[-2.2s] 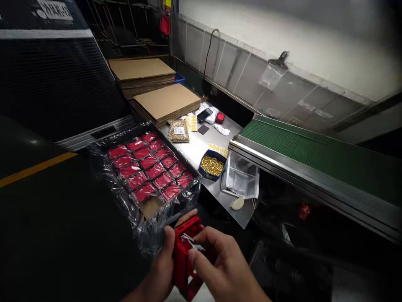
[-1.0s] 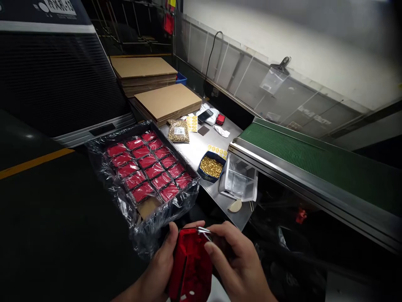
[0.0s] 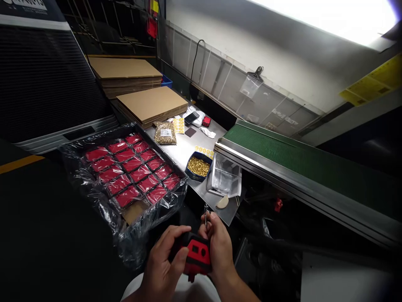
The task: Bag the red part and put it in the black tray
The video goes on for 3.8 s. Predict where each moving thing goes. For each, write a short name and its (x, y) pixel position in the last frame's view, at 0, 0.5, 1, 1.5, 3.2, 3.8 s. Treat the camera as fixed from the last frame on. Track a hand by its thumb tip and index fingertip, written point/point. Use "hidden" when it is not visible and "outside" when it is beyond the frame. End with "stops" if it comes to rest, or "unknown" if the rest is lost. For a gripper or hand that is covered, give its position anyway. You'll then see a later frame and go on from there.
red and black plastic housing: (195, 254) (201, 255) (193, 254) (204, 257) (205, 259) (205, 270)
small metal clippers: (207, 216) (208, 211) (215, 207) (224, 220) (223, 219) (240, 238)
left hand: (187, 243)/(191, 232) (184, 260)/(193, 234) (193, 280)/(186, 262) (191, 249)/(190, 256) (203, 269)/(194, 275) (208, 276)/(208, 229)
right hand: (213, 211)/(201, 220) (214, 206)/(206, 217) (219, 204)/(210, 212) (230, 217)/(217, 217) (230, 220)/(218, 223) (244, 249)/(227, 236)

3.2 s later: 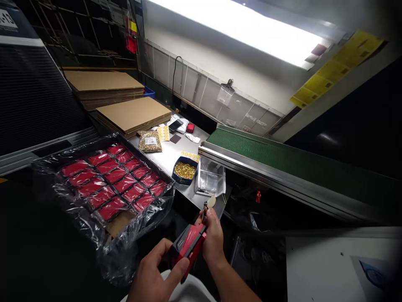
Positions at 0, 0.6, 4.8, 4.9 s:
red and black plastic housing: (188, 247) (186, 252) hidden (192, 239)
small metal clippers: (205, 211) (215, 221) (198, 198) (198, 198)
small clear plastic bag: hidden hidden (227, 210) (226, 231)
left hand: (186, 254)/(179, 263) (187, 253)/(190, 221) unknown
right hand: (210, 210)/(200, 216) (218, 228)/(205, 222) (233, 198)/(230, 199) (230, 215)/(226, 215)

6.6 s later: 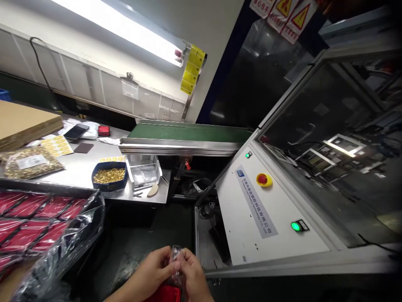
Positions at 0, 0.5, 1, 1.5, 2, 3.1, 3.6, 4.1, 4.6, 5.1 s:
red and black plastic housing: (166, 294) outside outside outside (143, 276) (7, 267) (12, 274) (6, 281) (8, 285) (8, 285)
small clear plastic bag: (176, 262) (177, 245) (152, 262) (149, 281) (142, 274) (7, 267) (12, 274) (6, 281) (8, 285) (8, 285)
left hand: (179, 259)/(168, 268) (162, 254)/(158, 266) (136, 270)/(138, 281) (119, 293)/(120, 301) (134, 260)/(124, 288) (35, 256)/(9, 249) (11, 271)/(7, 263) outside outside outside
right hand: (181, 250)/(180, 259) (163, 259)/(157, 257) (160, 258)/(165, 264) outside (149, 271)/(152, 277) (131, 277)/(140, 260) unknown

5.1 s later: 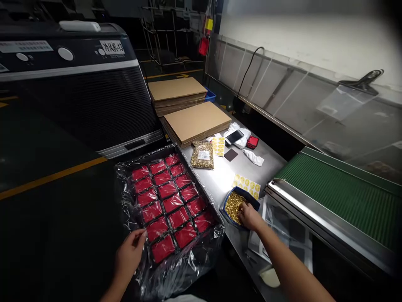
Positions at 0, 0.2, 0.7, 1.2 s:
left hand: (146, 233)/(144, 232) (143, 236)/(141, 236) (141, 242)/(142, 239) outside
right hand: (241, 212)/(241, 209) (240, 213)/(239, 212) (232, 214)/(232, 215) outside

